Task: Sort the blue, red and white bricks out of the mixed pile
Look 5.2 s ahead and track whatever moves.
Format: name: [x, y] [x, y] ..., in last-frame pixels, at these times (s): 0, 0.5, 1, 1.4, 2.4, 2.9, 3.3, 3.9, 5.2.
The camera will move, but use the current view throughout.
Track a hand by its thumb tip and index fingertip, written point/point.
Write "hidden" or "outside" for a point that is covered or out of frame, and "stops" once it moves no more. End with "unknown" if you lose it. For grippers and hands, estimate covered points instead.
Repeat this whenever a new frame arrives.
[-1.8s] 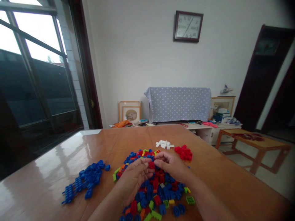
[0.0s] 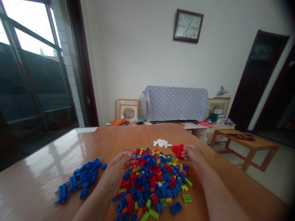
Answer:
small red brick: hidden hidden hidden hidden hidden [166, 164] [184, 160] [184, 158] hidden
left hand: [132, 154]/[133, 155] [133, 154]/[133, 156] [147, 173]/[145, 159] [147, 180]/[147, 165] [151, 192]/[152, 183] [154, 184]/[152, 179] [148, 175]/[150, 169] [146, 174]/[149, 165] [147, 170]/[149, 165]
right hand: [184, 148]/[184, 149] [181, 150]/[180, 150] [162, 162]/[158, 160] [159, 169]/[152, 164] [163, 179]/[159, 176] [168, 161]/[168, 160] [184, 156]/[186, 158] [181, 149]/[181, 152] unknown

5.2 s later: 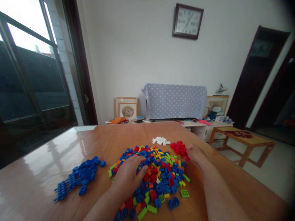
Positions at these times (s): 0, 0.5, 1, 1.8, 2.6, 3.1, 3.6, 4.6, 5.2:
left hand: [145, 166]/[147, 161] [141, 164]/[144, 161] [151, 186]/[154, 167] [142, 172]/[144, 164] [141, 170]/[144, 163] [143, 173]/[145, 164] [145, 174]/[147, 163] [95, 156]/[103, 153] [136, 161]/[137, 152]

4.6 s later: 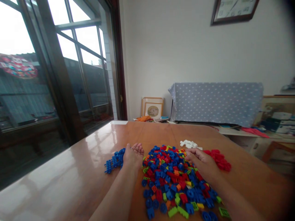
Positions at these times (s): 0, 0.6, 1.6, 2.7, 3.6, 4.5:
left hand: [131, 145]/[137, 144] [166, 158]/[167, 150] [173, 166]/[177, 162] [128, 145]/[134, 143] unknown
right hand: [188, 153]/[186, 154] [182, 167]/[183, 166] [183, 168]/[185, 168] [197, 150]/[196, 153] [189, 155]/[188, 158] [183, 159]/[181, 149]

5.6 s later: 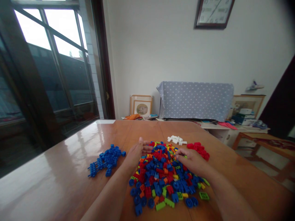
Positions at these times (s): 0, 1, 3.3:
left hand: [143, 139]/[150, 145] [158, 158]/[160, 153] [156, 153]/[158, 151]
right hand: [178, 157]/[177, 159] [174, 160]/[172, 161] [210, 149]/[212, 147]

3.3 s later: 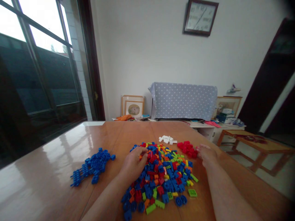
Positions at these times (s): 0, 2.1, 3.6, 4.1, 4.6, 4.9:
right hand: [198, 147]/[199, 145] [162, 155]/[163, 152] [184, 146]/[180, 147] [173, 147]/[172, 147] [172, 145]/[171, 143] [169, 146]/[168, 143]

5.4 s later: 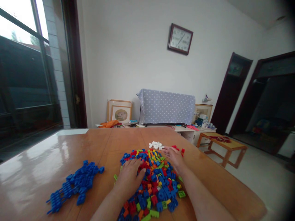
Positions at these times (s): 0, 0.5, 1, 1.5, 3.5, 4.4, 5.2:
left hand: [144, 169]/[144, 164] [143, 170]/[144, 166] [143, 170]/[144, 166] [143, 173]/[144, 167] [149, 178]/[144, 174] [143, 177]/[143, 176] [140, 171]/[142, 171]
right hand: [169, 148]/[165, 148] [174, 149]/[174, 150] [184, 148]/[184, 149] [165, 162]/[165, 163] unknown

